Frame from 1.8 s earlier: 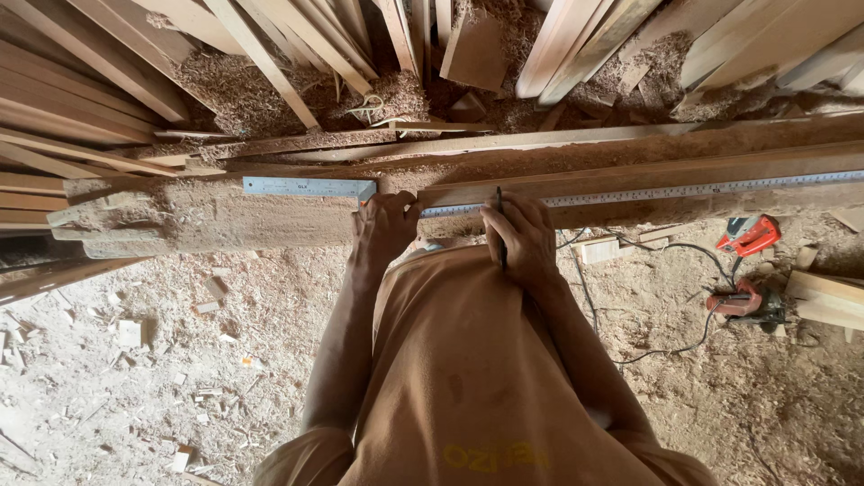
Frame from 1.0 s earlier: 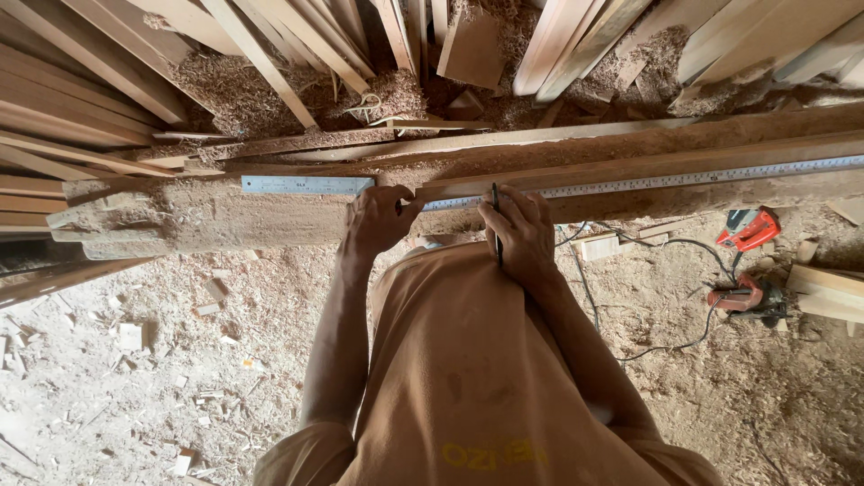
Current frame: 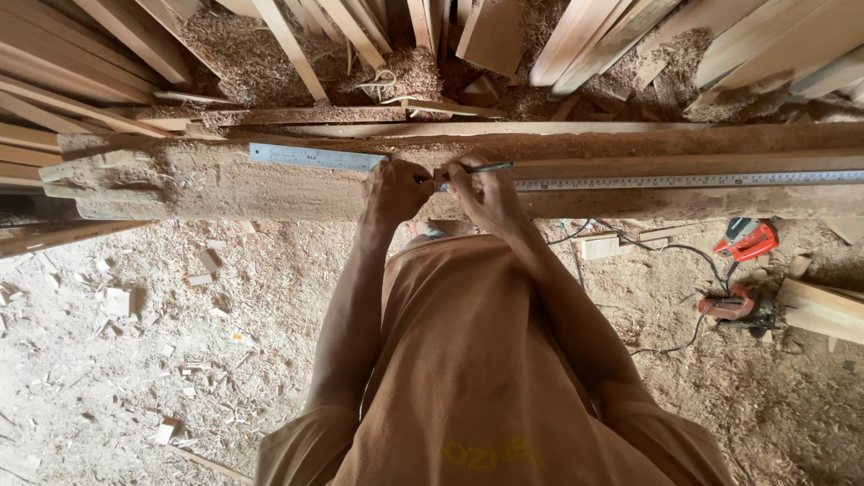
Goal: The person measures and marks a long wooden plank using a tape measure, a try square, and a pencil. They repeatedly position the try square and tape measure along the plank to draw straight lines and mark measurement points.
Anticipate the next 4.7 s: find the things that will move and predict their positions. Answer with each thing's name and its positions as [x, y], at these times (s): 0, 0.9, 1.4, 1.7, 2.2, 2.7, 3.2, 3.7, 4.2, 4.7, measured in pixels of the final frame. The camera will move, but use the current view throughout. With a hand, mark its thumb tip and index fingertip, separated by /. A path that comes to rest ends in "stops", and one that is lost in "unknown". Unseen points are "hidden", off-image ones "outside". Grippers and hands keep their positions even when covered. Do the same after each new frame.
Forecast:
dark pencil: [481, 169] [472, 171] [475, 167] [476, 169] [475, 171] [473, 170] [475, 169] [476, 169] [477, 171] [505, 151]
right hand: [455, 169]/[451, 172] [447, 180]/[443, 173] [451, 176]/[448, 174] [451, 176]/[449, 175] [450, 176]/[447, 174] [449, 178]/[448, 179] [448, 177]/[447, 176] [452, 174]/[446, 169] [452, 178]/[449, 172] [480, 154]/[467, 163]

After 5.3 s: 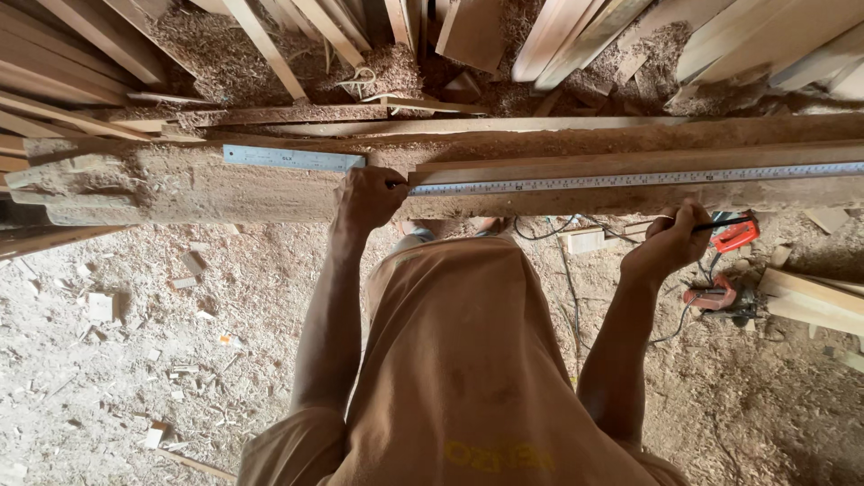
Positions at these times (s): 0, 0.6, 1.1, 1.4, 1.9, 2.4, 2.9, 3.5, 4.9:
red and black tape measure: [393, 185] [393, 183] [396, 180] [398, 181] [404, 183] [387, 222] [336, 186] [315, 180] [301, 173]
dark pencil: [715, 224] [695, 199] [693, 200] [694, 196] [698, 193] [742, 195] [394, 223] [440, 204] [473, 161]
steel try square with orange handle: [309, 161] [309, 161] [309, 161] [309, 161] [309, 161] [309, 161] [309, 161] [309, 161] [405, 147]
left hand: [395, 187]/[401, 189] [395, 188]/[399, 192] [397, 186]/[400, 189] [396, 188]/[400, 191] [401, 191]/[397, 189] [390, 222]/[384, 199] [326, 173]/[313, 169] [361, 166]/[330, 162] [430, 199]/[428, 191]
right hand: [688, 205]/[688, 202] [676, 190]/[671, 205] [674, 184]/[666, 193] [675, 181]/[668, 193] [678, 187]/[673, 195] [708, 181]/[690, 183] [384, 229]/[381, 222] [428, 210]/[424, 206] [478, 162]/[481, 158]

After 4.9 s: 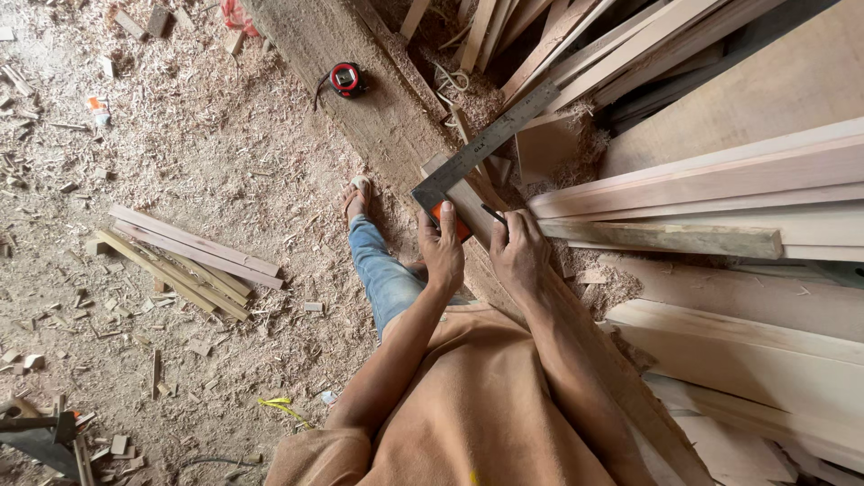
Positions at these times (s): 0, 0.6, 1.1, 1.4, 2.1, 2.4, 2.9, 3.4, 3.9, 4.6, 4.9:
dark pencil: [497, 216] [498, 211] [520, 151] [461, 133] [458, 133] [484, 188] [526, 275] [616, 416] [582, 421] [581, 378] [579, 370]
steel try square with orange handle: [471, 154] [469, 152] [470, 155] [472, 149] [481, 144] [475, 153] [465, 127] [498, 134] [453, 160] [431, 105] [438, 107]
long wooden plank: [574, 344] [574, 344] [574, 344] [574, 344] [574, 344] [574, 344] [638, 406] [591, 401] [550, 403] [554, 373] [549, 364]
left hand: [446, 207]/[448, 200] [447, 202]/[452, 200] [448, 198]/[445, 209] [451, 197]/[447, 210] [448, 201]/[447, 207] [446, 200]/[443, 206] [451, 213]/[449, 213] [472, 201]/[454, 187] [434, 216]/[433, 210] [407, 150]/[403, 142] [406, 136]/[390, 161]
right hand: [500, 221]/[503, 220] [502, 216]/[505, 216] [497, 156]/[488, 175] [445, 136]/[456, 159] [447, 134]/[456, 158] [494, 206]/[498, 205] [521, 279]/[553, 261] [630, 422]/[649, 408] [576, 415]/[607, 407] [593, 372]/[599, 366] [592, 361]/[596, 355]

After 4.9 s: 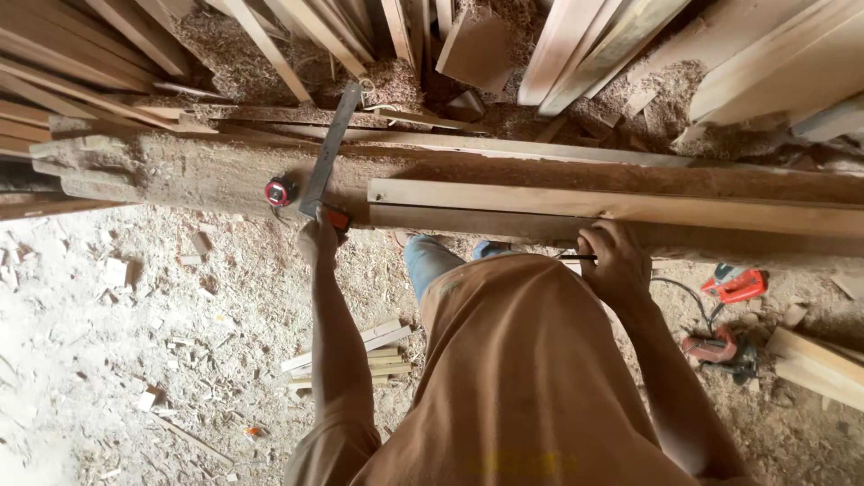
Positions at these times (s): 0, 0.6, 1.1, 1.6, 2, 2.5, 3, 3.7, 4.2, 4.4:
red and black tape measure: [279, 192] [304, 209] [509, 264] [478, 244] [515, 242] [504, 251] [515, 250] [520, 255] [531, 239] [530, 236]
dark pencil: [578, 257] [551, 278] [577, 276] outside outside outside outside outside outside outside
steel try square with orange handle: [324, 163] [364, 168] stops
long wooden plank: [628, 238] [661, 245] stops
left hand: [319, 208]/[329, 232] [333, 193]/[339, 193] [561, 283]/[549, 282] [514, 256]/[508, 247] [581, 250]/[561, 244] [577, 264]/[560, 257] [579, 257]/[558, 252] [576, 263]/[556, 260] [595, 245]/[578, 247] [602, 241]/[587, 246]
right hand: [581, 241]/[582, 230] [551, 264]/[551, 250] [556, 299]/[562, 293] outside outside outside outside outside outside outside

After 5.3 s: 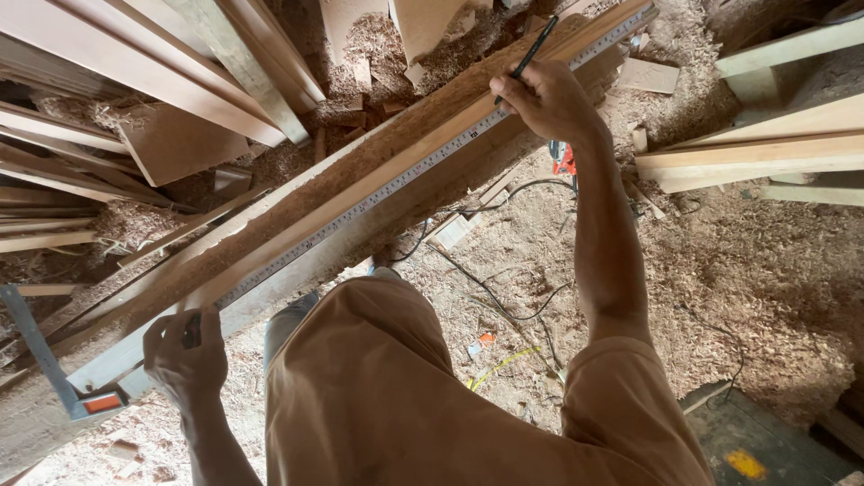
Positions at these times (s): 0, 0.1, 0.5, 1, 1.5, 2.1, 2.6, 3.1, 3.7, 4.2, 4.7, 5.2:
red and black tape measure: [190, 329] [191, 330] [190, 331] [193, 331] [186, 340] [41, 424] [23, 441] outside outside outside stops
dark pencil: [528, 57] [531, 56] [530, 52] [527, 53] [534, 40] hidden hidden [81, 346] [101, 337] [78, 361] [79, 360] [80, 344]
left hand: [205, 313]/[199, 320] [205, 313]/[199, 320] [204, 316]/[197, 321] [206, 315]/[199, 320] [201, 321]/[191, 329] [69, 395]/[60, 401] [81, 391]/[88, 387] [60, 389]/[74, 384] [50, 388]/[62, 383] [61, 384]/[67, 382] stops

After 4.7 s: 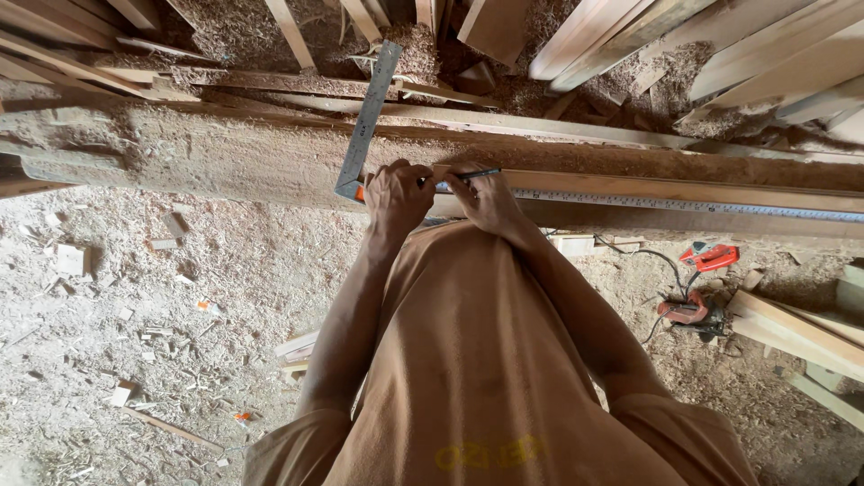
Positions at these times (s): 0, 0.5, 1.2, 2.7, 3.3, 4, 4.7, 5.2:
red and black tape measure: [420, 182] [419, 184] [389, 210] [233, 175] stops
dark pencil: [473, 174] [486, 163] [560, 209] [486, 170] [490, 167] [495, 162] [384, 124] [431, 101]
steel try square with orange handle: [362, 134] [362, 134] [362, 134] [423, 127] [413, 127] stops
left hand: [426, 174]/[425, 175] [424, 177]/[421, 173] [406, 206]/[402, 205] [432, 195]/[433, 186] [427, 183]/[432, 178] [428, 178]/[435, 174] [423, 175]/[432, 186] [426, 174]/[430, 180]
right hand: [449, 184]/[447, 176] [462, 171]/[456, 171] [526, 172]/[532, 165] [494, 173]/[491, 161] [498, 165]/[496, 162] [501, 161]/[499, 156] [369, 135]/[391, 140] [427, 116]/[440, 138]

